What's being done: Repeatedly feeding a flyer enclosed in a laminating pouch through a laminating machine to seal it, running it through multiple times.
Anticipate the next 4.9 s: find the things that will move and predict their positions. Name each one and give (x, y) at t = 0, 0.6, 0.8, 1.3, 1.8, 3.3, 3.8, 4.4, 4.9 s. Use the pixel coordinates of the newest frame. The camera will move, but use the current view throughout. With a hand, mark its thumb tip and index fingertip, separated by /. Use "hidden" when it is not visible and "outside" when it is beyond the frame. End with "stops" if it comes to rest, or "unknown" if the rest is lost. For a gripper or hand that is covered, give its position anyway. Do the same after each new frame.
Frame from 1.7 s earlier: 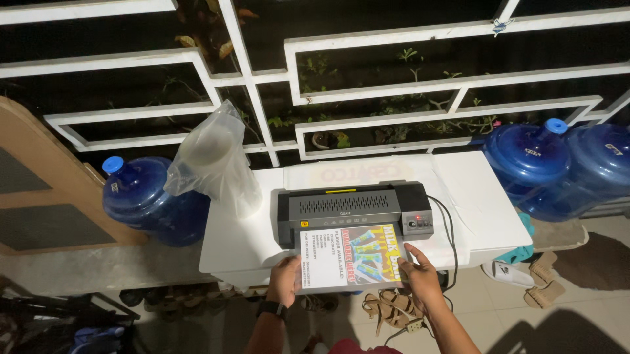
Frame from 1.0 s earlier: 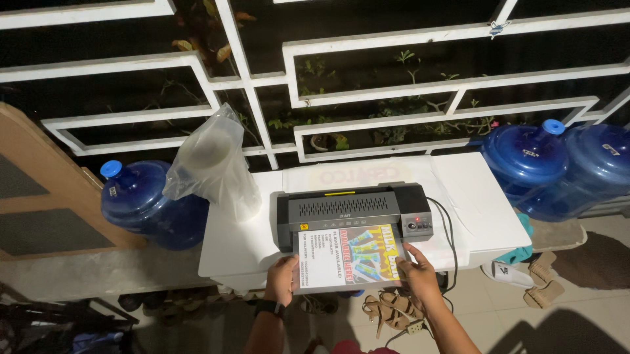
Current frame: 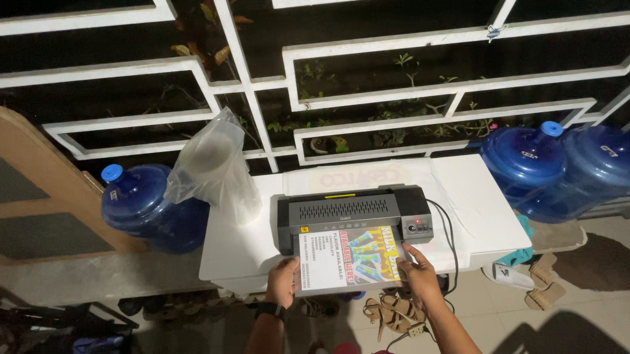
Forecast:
right hand: (399, 259)/(402, 245) (399, 257)/(401, 245) (398, 258)/(401, 244) (394, 259)/(399, 251) (394, 262)/(398, 253) (390, 258)/(393, 261) stops

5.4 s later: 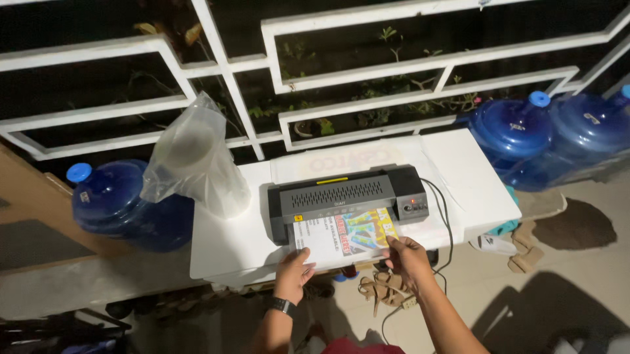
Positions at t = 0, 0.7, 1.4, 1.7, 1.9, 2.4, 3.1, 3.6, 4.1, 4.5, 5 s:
left hand: (307, 249)/(305, 250) (323, 254)/(323, 254) (313, 256)/(313, 254) (310, 254)/(311, 253) (309, 254)/(310, 251) (302, 252)/(303, 249) (300, 249)/(303, 250) (300, 250)/(302, 250) (301, 251)/(301, 252) (306, 249)/(303, 253) (317, 246)/(317, 247)
right hand: (388, 237)/(396, 245) (376, 243)/(376, 251) (387, 236)/(385, 237) (388, 236)/(388, 238) (390, 238)/(390, 238) (397, 236)/(396, 237) (397, 232)/(397, 234) (401, 231)/(399, 235) (399, 231)/(400, 233) (373, 231)/(377, 237) (382, 229)/(383, 231)

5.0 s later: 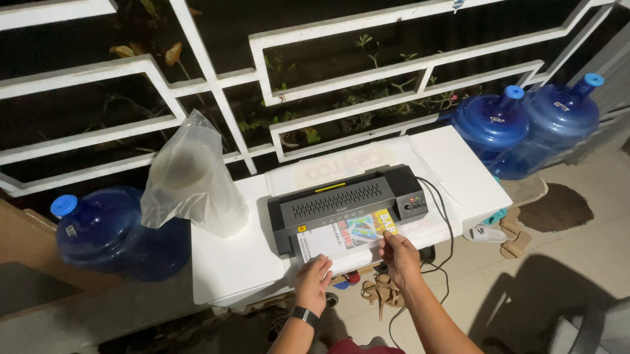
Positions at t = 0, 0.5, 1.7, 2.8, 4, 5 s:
left hand: (322, 256)/(322, 257) (335, 250)/(333, 251) (339, 250)/(338, 250) (339, 249)/(337, 250) (320, 250)/(320, 252) (314, 252)/(316, 252)
right hand: (385, 232)/(387, 234) (363, 241)/(367, 243) (364, 238)/(370, 241) (365, 237)/(371, 238) (383, 227)/(385, 230) (378, 230)/(377, 234)

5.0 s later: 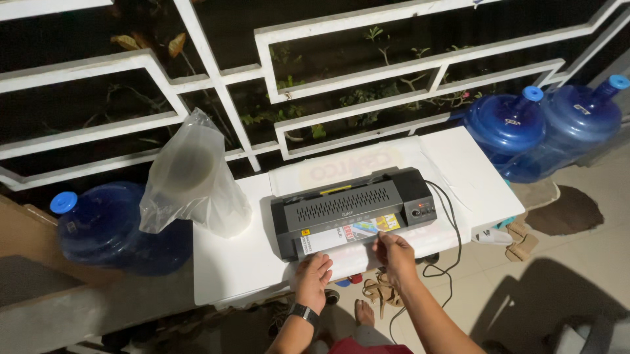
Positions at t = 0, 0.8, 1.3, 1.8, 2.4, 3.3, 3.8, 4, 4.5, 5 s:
colorful flyer in clear laminating pouch: (349, 233) (349, 233) (349, 234) (349, 233) (340, 234) (333, 234) (329, 193) stops
left hand: (318, 255)/(320, 255) (321, 250)/(325, 253) (321, 250)/(326, 255) (321, 248)/(326, 253) (320, 247)/(326, 253) (319, 241)/(327, 254) (318, 243)/(326, 257) (316, 244)/(325, 257) (313, 244)/(326, 263) (322, 249)/(330, 265)
right hand: (385, 234)/(383, 239) (379, 232)/(385, 242) (356, 246)/(354, 235) (358, 255)/(356, 235) (355, 220)/(355, 220) (322, 189)/(339, 206) (348, 179)/(344, 174) (341, 181)/(340, 181) (331, 181)/(328, 182) (336, 176)/(331, 179)

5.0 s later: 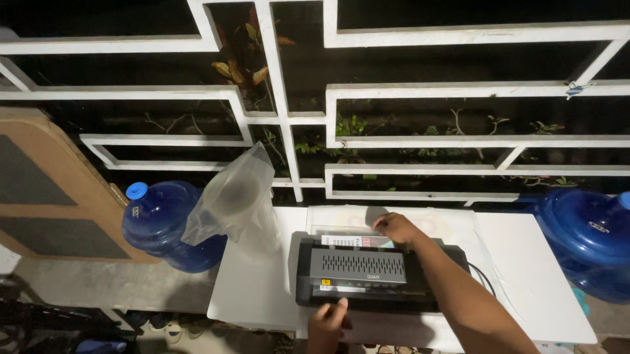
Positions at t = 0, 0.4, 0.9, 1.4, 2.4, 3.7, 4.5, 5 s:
left hand: (343, 301)/(348, 321) (338, 275)/(339, 274) (355, 321)/(344, 295) (347, 321)/(344, 296) (346, 323)/(343, 295) (348, 319)/(346, 304) (348, 309)/(348, 298) (359, 299)/(354, 284)
right hand: (378, 229)/(372, 230) (397, 231)/(396, 231) (403, 230)/(400, 229) (384, 228)/(383, 226) (368, 225)/(364, 228) (368, 222)/(365, 224) (368, 223)/(369, 223) (373, 220)/(375, 217)

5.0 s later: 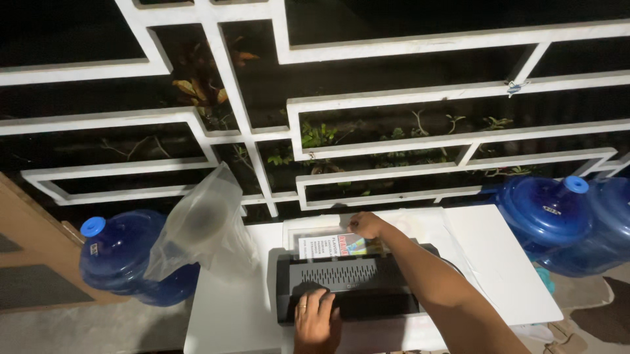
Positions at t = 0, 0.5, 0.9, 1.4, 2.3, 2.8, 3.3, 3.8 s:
left hand: (338, 309)/(333, 295) (308, 256)/(304, 243) (307, 240)/(297, 227) (296, 236)/(295, 235) (295, 232)/(300, 232) (299, 232)/(299, 230) (299, 223)/(296, 219) (304, 222)/(300, 219)
right hand: (346, 227)/(348, 224) (362, 227)/(359, 231) (383, 232)/(381, 223) (387, 233)/(388, 227) (387, 228)/(388, 226) (388, 225)/(388, 219) (387, 223)/(389, 218) (386, 211)/(389, 206)

